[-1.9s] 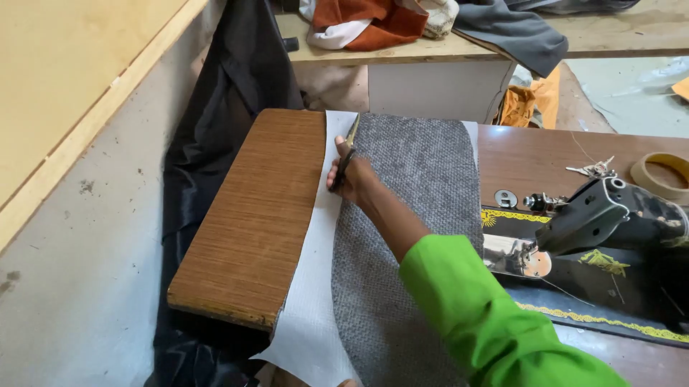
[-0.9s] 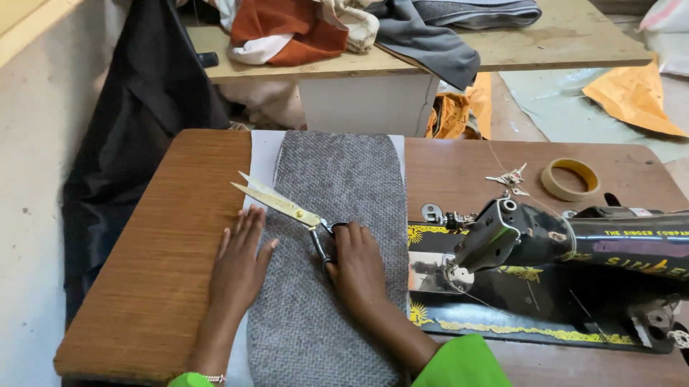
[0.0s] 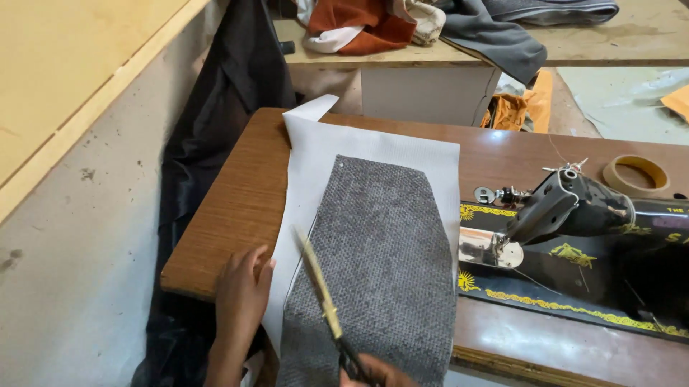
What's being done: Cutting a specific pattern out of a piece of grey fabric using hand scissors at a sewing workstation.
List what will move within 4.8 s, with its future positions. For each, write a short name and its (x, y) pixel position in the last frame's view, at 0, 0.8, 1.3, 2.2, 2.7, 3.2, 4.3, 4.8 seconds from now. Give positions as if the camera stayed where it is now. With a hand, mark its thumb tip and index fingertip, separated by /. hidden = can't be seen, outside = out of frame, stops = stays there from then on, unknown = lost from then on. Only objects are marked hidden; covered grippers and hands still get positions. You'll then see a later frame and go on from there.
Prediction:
scissors with black handles: hidden (310, 281) (314, 271) (312, 214) (317, 195) (326, 169) (339, 149) (401, 226)
grey fabric piece with white backing: (371, 269) (373, 259) (372, 258) (373, 256) (370, 252) (362, 254) (359, 260) (366, 263)
white backing offcut strip: (301, 193) (300, 183) (299, 177) (302, 167) (302, 163) (301, 160) (297, 164) hidden
left hand: (272, 261)/(269, 248) (292, 191)/(283, 195) (286, 188)/(280, 185) (295, 191)/(297, 183) (294, 191)/(297, 182) (295, 193)/(298, 183) (290, 194)/(292, 185) unknown

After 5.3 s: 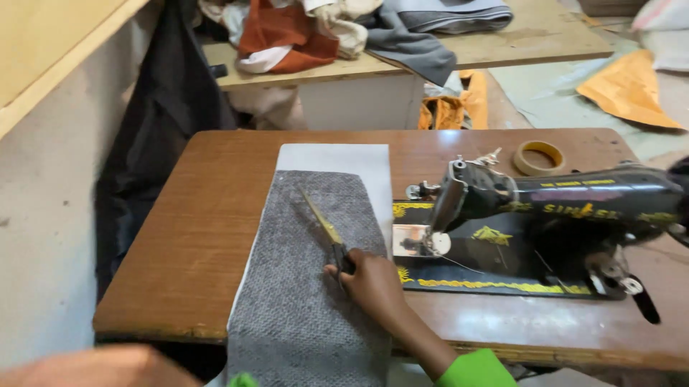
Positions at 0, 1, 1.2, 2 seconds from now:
scissors with black handles: (335, 240) (395, 276) (418, 297) hidden
grey fabric piece with white backing: (312, 274) (301, 264) (277, 251) (267, 237)
left hand: outside (323, 244)/(307, 214) (294, 206)/(277, 183) (215, 177)/(186, 177)
right hand: (326, 270)/(354, 273) (386, 309)/(395, 320) (408, 341)/(420, 359) unknown

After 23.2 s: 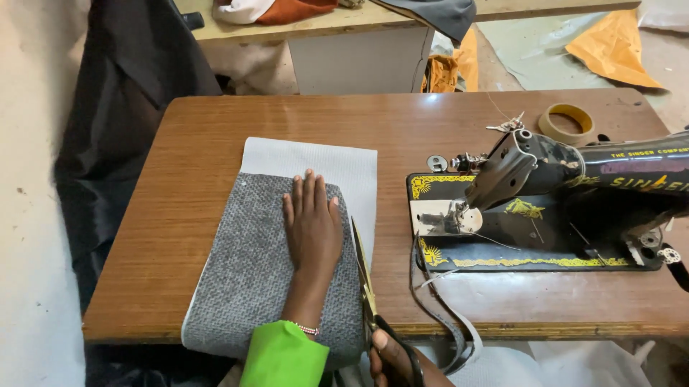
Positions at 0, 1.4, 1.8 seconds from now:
scissors with black handles: (368, 298) (367, 321) hidden
grey fabric piece with white backing: (282, 263) (282, 287) (282, 295)
left hand: (334, 200)/(319, 176) (350, 242)/(328, 210) (352, 247)/(333, 215)
right hand: (376, 333)/(374, 369) (370, 352)/outside unknown

